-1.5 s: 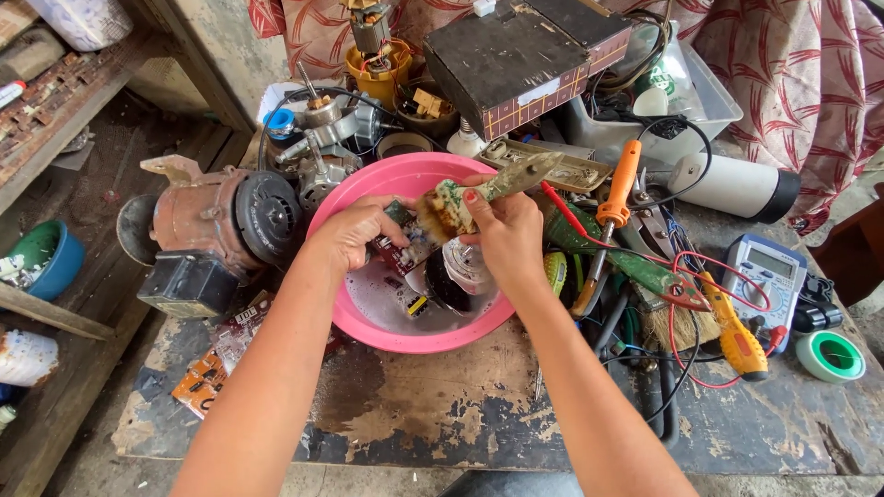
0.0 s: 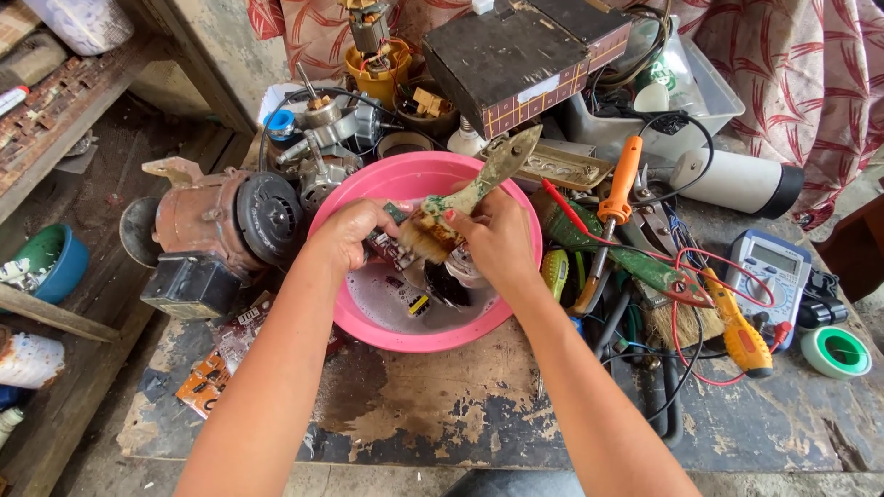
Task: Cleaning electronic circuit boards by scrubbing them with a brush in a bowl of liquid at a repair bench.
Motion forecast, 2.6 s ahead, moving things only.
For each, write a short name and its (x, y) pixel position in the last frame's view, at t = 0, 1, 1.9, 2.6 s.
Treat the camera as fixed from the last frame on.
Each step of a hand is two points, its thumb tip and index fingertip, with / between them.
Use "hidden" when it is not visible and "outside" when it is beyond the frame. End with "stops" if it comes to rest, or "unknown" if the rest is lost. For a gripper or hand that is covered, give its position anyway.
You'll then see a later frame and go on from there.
left hand: (388, 235)/(379, 204) (389, 221)/(390, 210) (387, 225)/(384, 211) (402, 231)/(411, 214)

